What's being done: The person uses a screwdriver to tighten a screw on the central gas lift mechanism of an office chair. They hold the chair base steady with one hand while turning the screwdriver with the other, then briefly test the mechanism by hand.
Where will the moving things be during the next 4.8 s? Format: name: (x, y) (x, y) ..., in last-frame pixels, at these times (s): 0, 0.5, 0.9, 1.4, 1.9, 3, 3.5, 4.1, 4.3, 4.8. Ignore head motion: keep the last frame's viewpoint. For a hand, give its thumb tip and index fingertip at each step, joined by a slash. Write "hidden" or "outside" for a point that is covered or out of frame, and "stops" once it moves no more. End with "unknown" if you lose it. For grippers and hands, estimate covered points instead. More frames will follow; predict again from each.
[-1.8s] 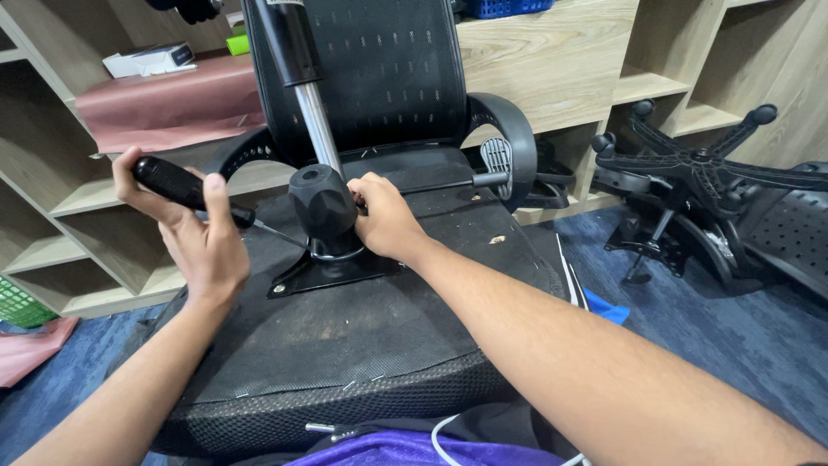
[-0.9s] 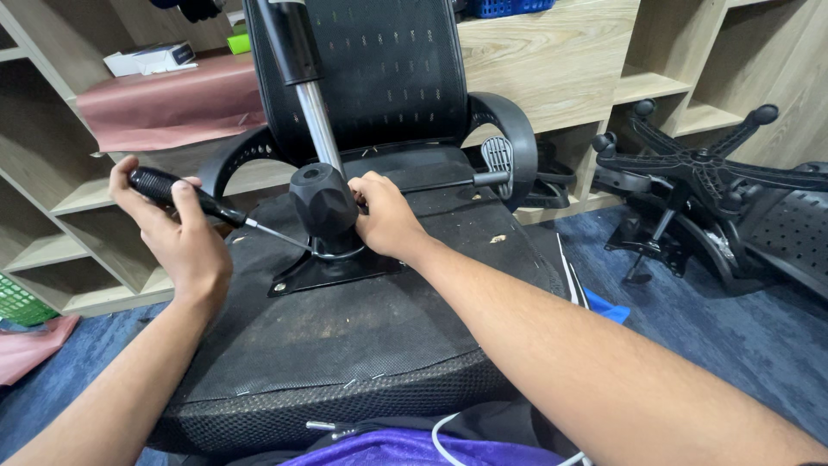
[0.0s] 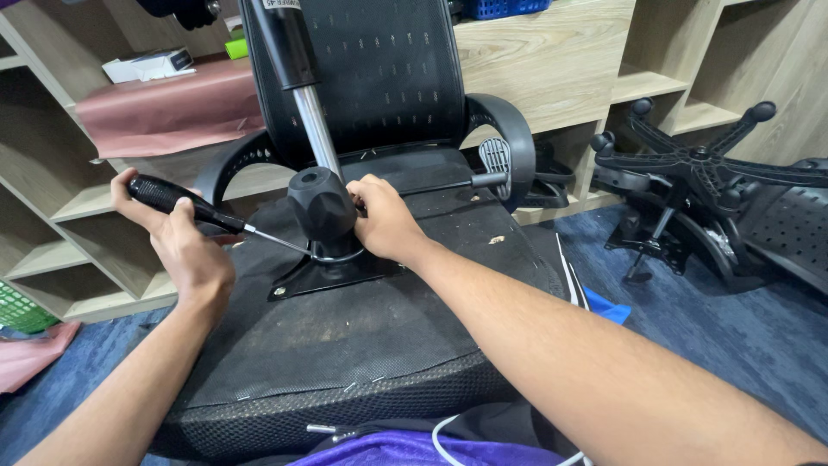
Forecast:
left hand: (185, 204)/(129, 174) (201, 193)/(135, 171) (192, 185)/(138, 166) (197, 203)/(135, 157) (206, 196)/(131, 162) (204, 195)/(141, 171) (202, 188)/(142, 167) (185, 194)/(142, 172) (179, 202)/(138, 163) (188, 187)/(138, 157)

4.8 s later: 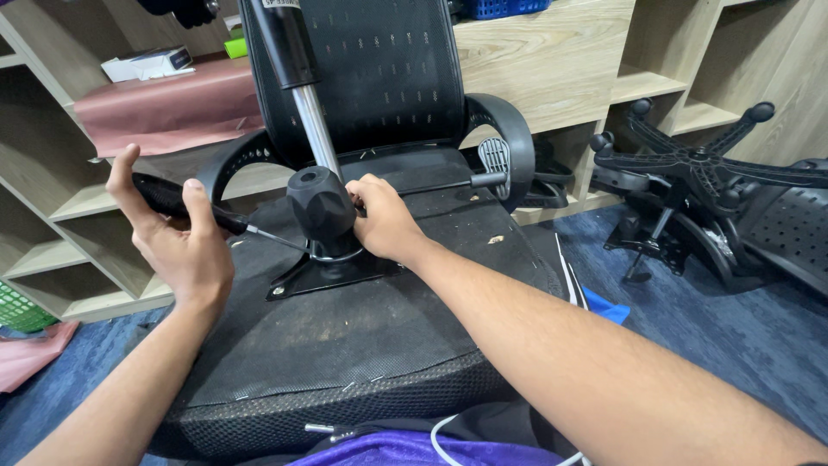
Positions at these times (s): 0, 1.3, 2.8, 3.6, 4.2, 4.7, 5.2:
left hand: (188, 186)/(137, 156) (190, 192)/(136, 164) (180, 190)/(132, 163) (184, 192)/(123, 165) (167, 188)/(139, 174) (173, 179)/(146, 181) (176, 180)/(147, 177)

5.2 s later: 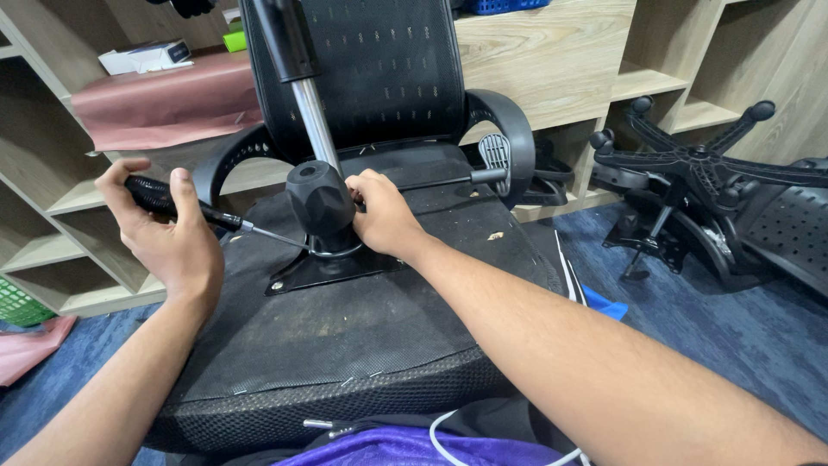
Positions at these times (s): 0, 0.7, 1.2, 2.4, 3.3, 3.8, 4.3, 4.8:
left hand: (177, 173)/(148, 170) (167, 203)/(135, 156) (167, 189)/(136, 143) (166, 200)/(148, 169) (134, 187)/(144, 175) (139, 193)/(145, 172) (166, 183)/(145, 167) (176, 165)/(136, 150)

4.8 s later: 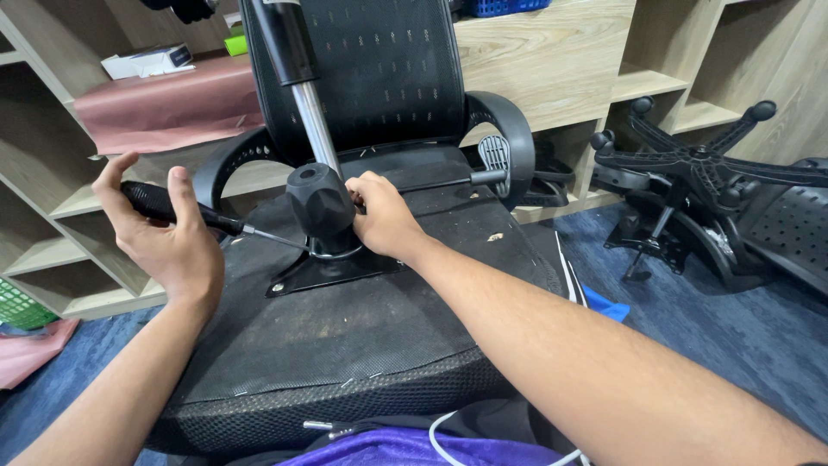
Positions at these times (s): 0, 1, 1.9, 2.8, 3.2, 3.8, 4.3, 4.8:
black-handled screwdriver: (207, 217) (210, 215) (209, 211) (191, 213) (232, 186) (277, 181) (293, 170) (361, 138)
left hand: (173, 168)/(133, 154) (174, 184)/(148, 164) (169, 190)/(130, 154) (153, 186)/(110, 168) (250, 171)/(192, 151) (278, 195)/(263, 142) (277, 200)/(275, 132) (338, 222)/(281, 159)
right hand: (346, 212)/(343, 206) (348, 210)/(342, 204) (350, 210)/(343, 203) (346, 212)/(342, 203) (335, 194)/(337, 194) (282, 211)/(285, 152) (287, 188)/(292, 144) (385, 121)/(403, 104)

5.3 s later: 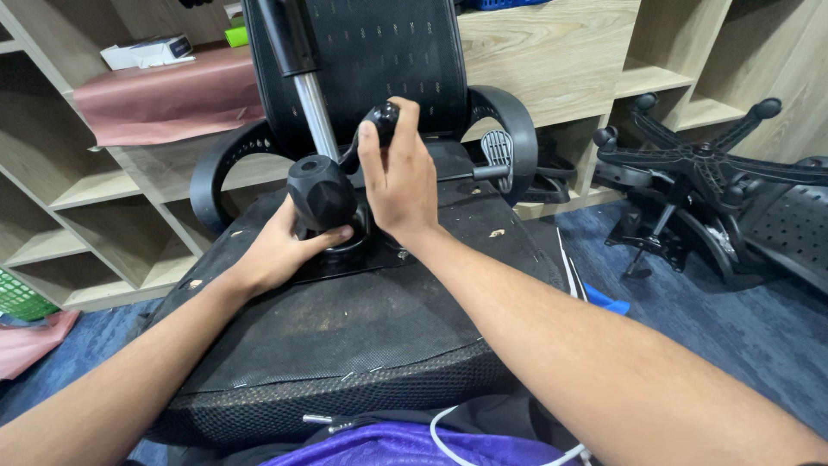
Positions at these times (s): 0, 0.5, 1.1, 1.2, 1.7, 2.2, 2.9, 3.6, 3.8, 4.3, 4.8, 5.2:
black-handled screwdriver: (358, 148) (350, 144) (341, 140) (347, 140) (343, 148) (351, 150) (348, 152) (340, 151) (337, 140) stops
left hand: (348, 234)/(331, 193) (345, 232)/(342, 210) (347, 230)/(331, 189) (347, 231)/(335, 195) (346, 234)/(340, 204) (348, 234)/(338, 204) (349, 234)/(339, 209) (349, 233)/(341, 207) (349, 233)/(339, 200) (347, 236)/(342, 199) (347, 235)/(341, 198) (346, 234)/(334, 191)
right hand: (367, 124)/(384, 107) (370, 128)/(380, 83) (352, 135)/(373, 79) (359, 124)/(375, 79) (348, 135)/(376, 79) (348, 129)/(369, 98) (350, 129)/(368, 91) (341, 134)/(358, 81) (340, 136)/(354, 76) (328, 139)/(339, 82) (326, 139)/(339, 91) (325, 140)/(331, 97)

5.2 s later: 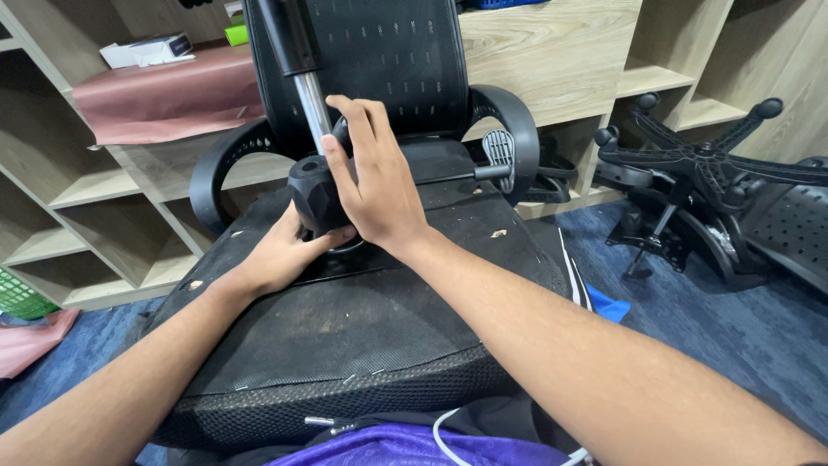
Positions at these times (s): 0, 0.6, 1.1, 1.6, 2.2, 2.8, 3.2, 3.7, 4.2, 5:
black-handled screwdriver: (338, 140) (335, 138) (335, 136) (334, 136) (334, 136) (325, 137) (319, 131) (303, 119) (291, 123) (287, 145)
left hand: (348, 233)/(337, 190) (352, 235)/(351, 213) (352, 233)/(345, 205) (352, 232)/(343, 201) (352, 235)/(348, 211) (352, 233)/(345, 198) (353, 235)/(346, 210) (352, 234)/(338, 210) (351, 236)/(335, 211) (341, 235)/(320, 185)
right hand: (328, 140)/(335, 96) (329, 138)/(338, 94) (331, 136)/(343, 84) (335, 136)/(347, 78) (336, 135)/(345, 80) (338, 131)/(327, 82) (319, 102)/(321, 39) (286, 99)/(293, 49) (281, 95)/(276, 48) (291, 126)/(271, 86)

